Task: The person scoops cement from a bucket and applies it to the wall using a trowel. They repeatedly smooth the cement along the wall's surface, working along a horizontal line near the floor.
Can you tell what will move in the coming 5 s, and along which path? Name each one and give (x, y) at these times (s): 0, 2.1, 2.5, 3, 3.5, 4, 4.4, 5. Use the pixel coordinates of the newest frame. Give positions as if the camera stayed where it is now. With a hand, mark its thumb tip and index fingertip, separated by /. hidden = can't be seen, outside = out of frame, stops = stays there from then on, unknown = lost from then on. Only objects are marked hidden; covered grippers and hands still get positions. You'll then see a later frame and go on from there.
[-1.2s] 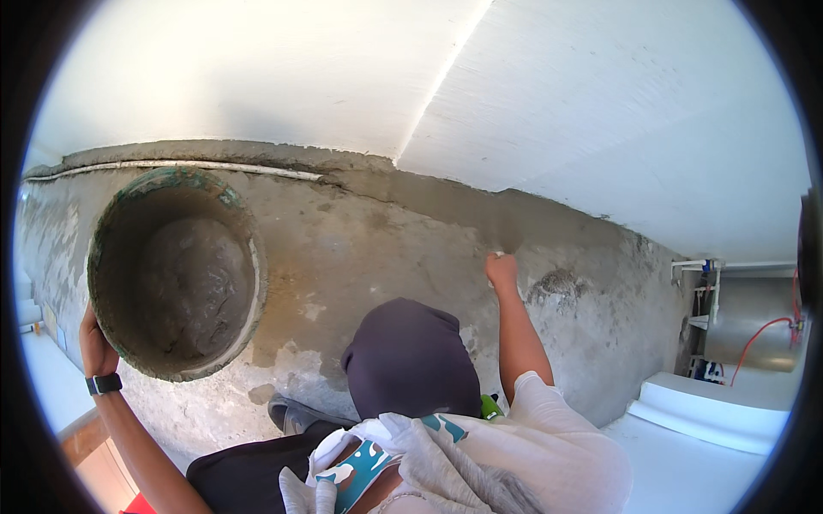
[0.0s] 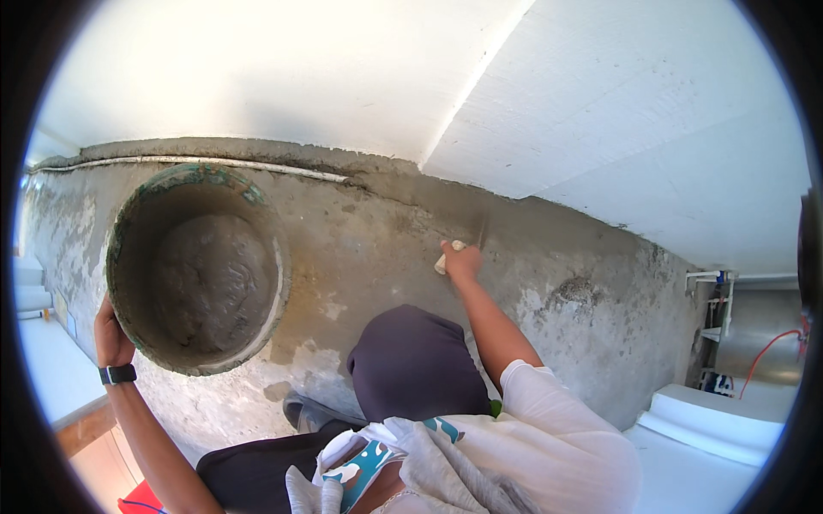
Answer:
trowel with pale handle: (463, 235) (420, 220) (450, 224) (415, 221) (422, 214) (425, 231) (414, 225) (424, 256)
right hand: (437, 241)/(455, 252) (409, 230)/(428, 236) (435, 236)/(452, 237) (407, 238)/(424, 231) (412, 237)/(427, 231) (411, 247)/(428, 249) (396, 240)/(413, 242) (425, 285)/(436, 270)

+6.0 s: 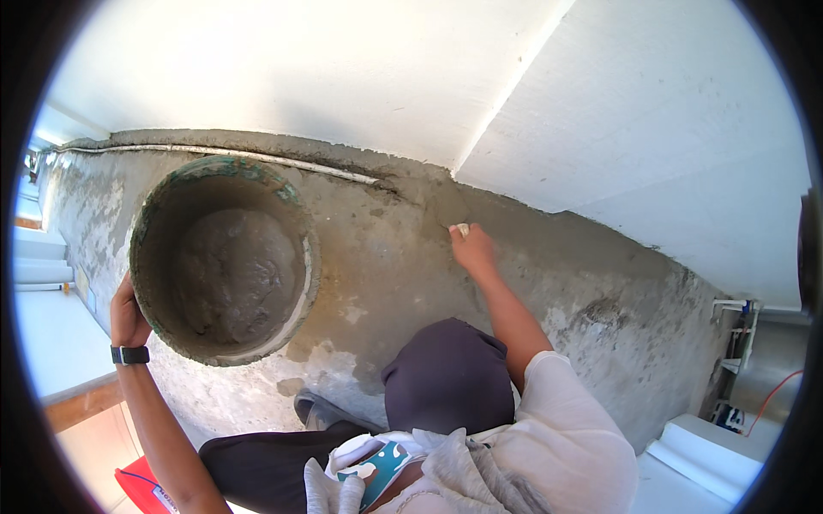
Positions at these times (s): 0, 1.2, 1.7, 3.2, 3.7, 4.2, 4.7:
green cement bucket: (225, 261) (216, 258) (212, 258) (198, 262) (209, 266) (233, 249) (229, 248)
trowel with pale handle: (455, 218) (469, 228) (501, 233) (590, 271) (579, 297) (274, 201) hidden
left hand: (134, 271)/(149, 255) (131, 273)/(148, 259) (129, 273)/(145, 263) (123, 282)/(137, 275) (125, 276)/(141, 269) (118, 230)/(160, 250) (155, 193)/(184, 211)
right hand: (452, 228)/(465, 234) (467, 242)/(479, 246) (498, 246)/(508, 248) (590, 281)/(592, 290) (584, 305)/(591, 303) (328, 217)/(330, 191) (250, 210)/(257, 207)

